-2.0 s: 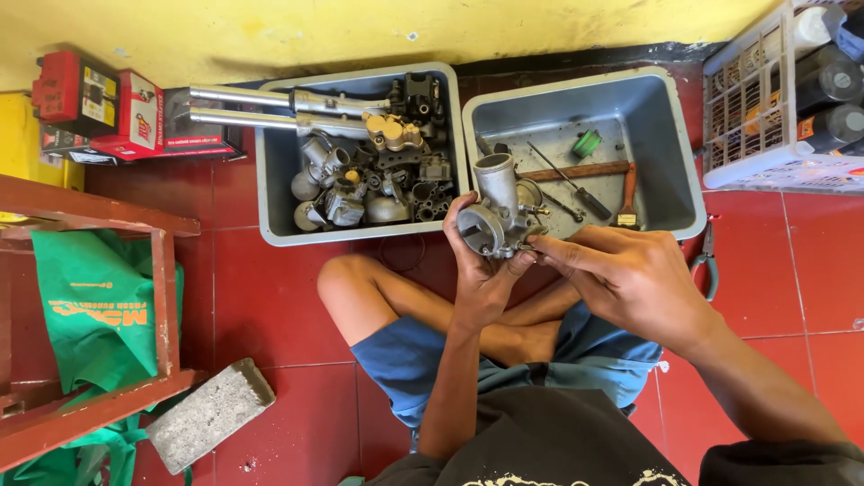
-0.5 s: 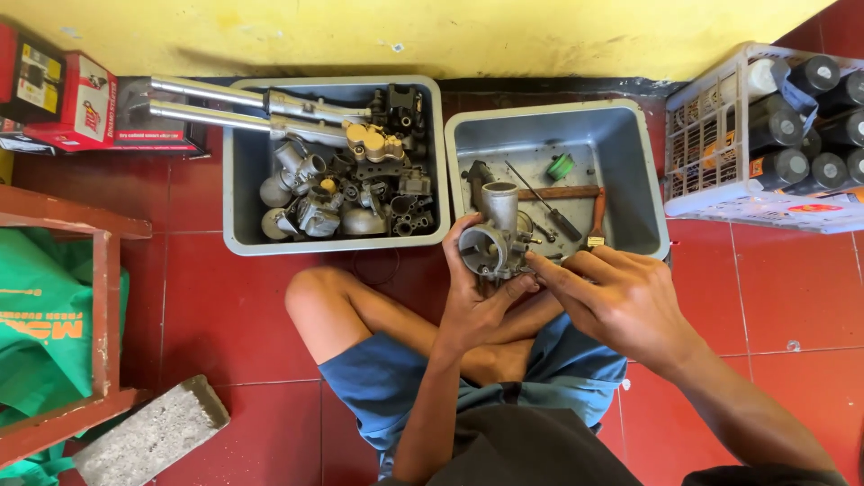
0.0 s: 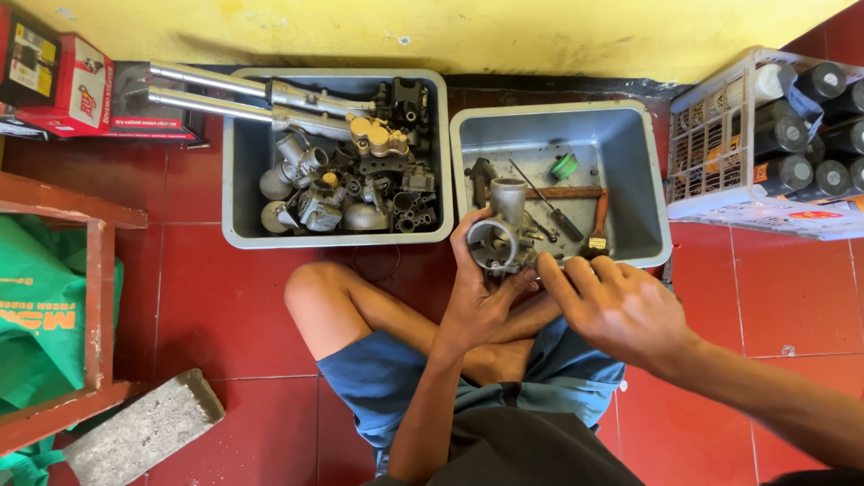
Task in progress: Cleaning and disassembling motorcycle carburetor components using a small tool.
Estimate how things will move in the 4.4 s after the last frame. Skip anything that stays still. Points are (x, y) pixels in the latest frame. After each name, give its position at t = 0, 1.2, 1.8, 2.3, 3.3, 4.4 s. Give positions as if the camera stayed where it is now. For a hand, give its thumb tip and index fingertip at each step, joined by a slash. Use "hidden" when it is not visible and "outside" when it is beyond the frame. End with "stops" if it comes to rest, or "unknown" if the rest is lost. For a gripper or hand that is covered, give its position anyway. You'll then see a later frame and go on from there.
silver carburetor body: (504, 234) (508, 239) (517, 241) (517, 247) (506, 233) (554, 259)
small dark-handled screwdriver: hidden (560, 287) (558, 285) (559, 284) (560, 280) (608, 345)
left hand: (534, 270)/(488, 208) (538, 292)/(478, 214) (548, 292)/(493, 219) (541, 287)/(515, 235) (544, 281)/(478, 212) (535, 310)/(559, 260)
right hand: (577, 265)/(545, 251) (590, 300)/(569, 274) (586, 295)/(571, 273) (547, 282)/(542, 305) (582, 285)/(567, 269) (570, 307)/(576, 323)

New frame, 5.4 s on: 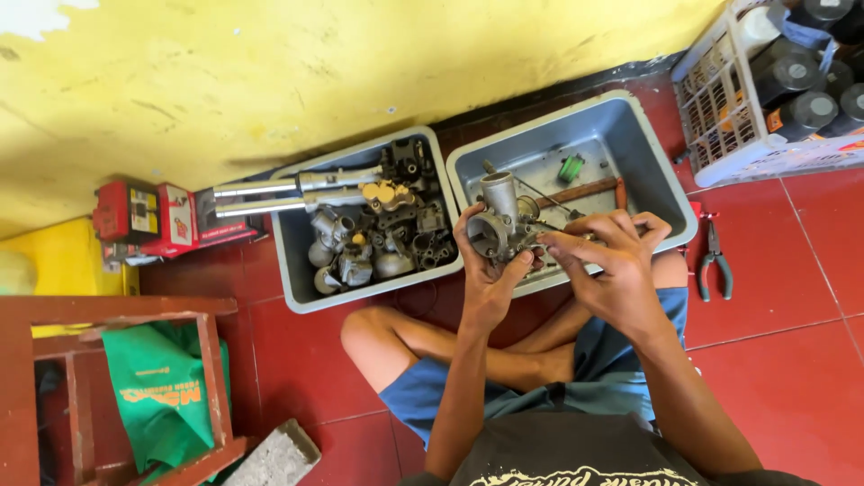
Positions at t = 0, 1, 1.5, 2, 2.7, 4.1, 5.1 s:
silver carburetor body: (501, 224) (497, 219) (507, 239) (494, 243) (510, 248) (489, 246) (494, 254)
left hand: (527, 253)/(481, 204) (527, 248)/(479, 201) (530, 268)/(502, 226) (528, 273)/(487, 231) (540, 285)/(503, 237) (524, 282)/(468, 233) (529, 296)/(469, 245)
right hand: (548, 243)/(539, 238) (561, 233)/(548, 239) (541, 268)/(555, 290) (545, 271)/(553, 275) (543, 281)/(559, 303) (572, 284)/(527, 251) (545, 285)/(526, 273)

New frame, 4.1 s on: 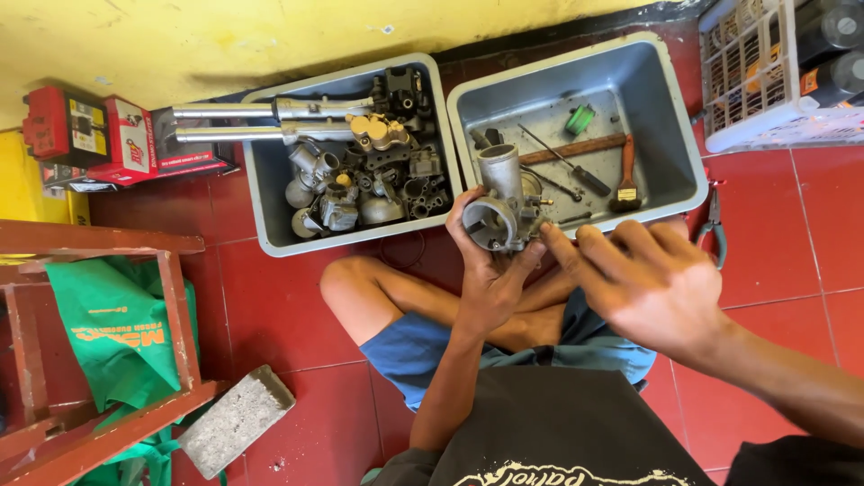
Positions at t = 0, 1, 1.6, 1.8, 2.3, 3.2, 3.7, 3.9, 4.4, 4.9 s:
silver carburetor body: (501, 207) (506, 216) (498, 209) (492, 207) (497, 212) (503, 216) (520, 226) (519, 224) (500, 213) (498, 215)
small dark-handled screwdriver: hidden (598, 256) hidden hidden hidden hidden (608, 295) (601, 295) (576, 251) (553, 257)
left hand: (537, 248)/(478, 191) (541, 264)/(478, 204) (540, 254)/(471, 197) (536, 251)/(466, 195) (538, 254)/(477, 201) (539, 247)/(491, 203) (547, 278)/(511, 218) (547, 278)/(512, 216) (534, 263)/(477, 194) (531, 258)/(472, 199)
right hand: (594, 254)/(549, 215) (565, 254)/(544, 240) (577, 253)/(551, 234) (571, 250)/(547, 230) (594, 273)/(553, 232) (565, 257)/(552, 252) (555, 266)/(566, 284) (556, 265)/(561, 285) (584, 268)/(557, 240) (570, 263)/(550, 241)

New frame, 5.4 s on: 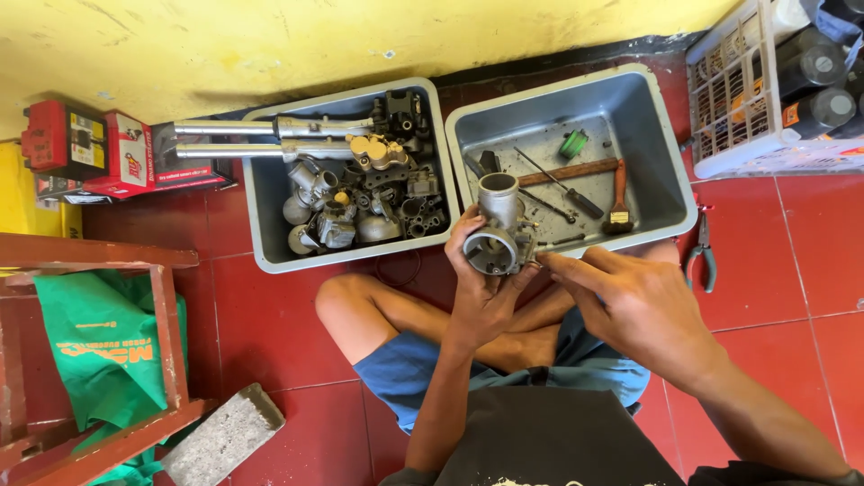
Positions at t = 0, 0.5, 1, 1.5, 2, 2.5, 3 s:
small dark-handled screwdriver: (558, 281) (567, 287) (575, 292) hidden hidden hidden hidden
right hand: (568, 274)/(550, 253) (544, 257)/(551, 274) (545, 259)/(552, 288) (564, 274)/(528, 251) (588, 285)/(545, 244) (557, 283)/(533, 269) (574, 270)/(547, 255)

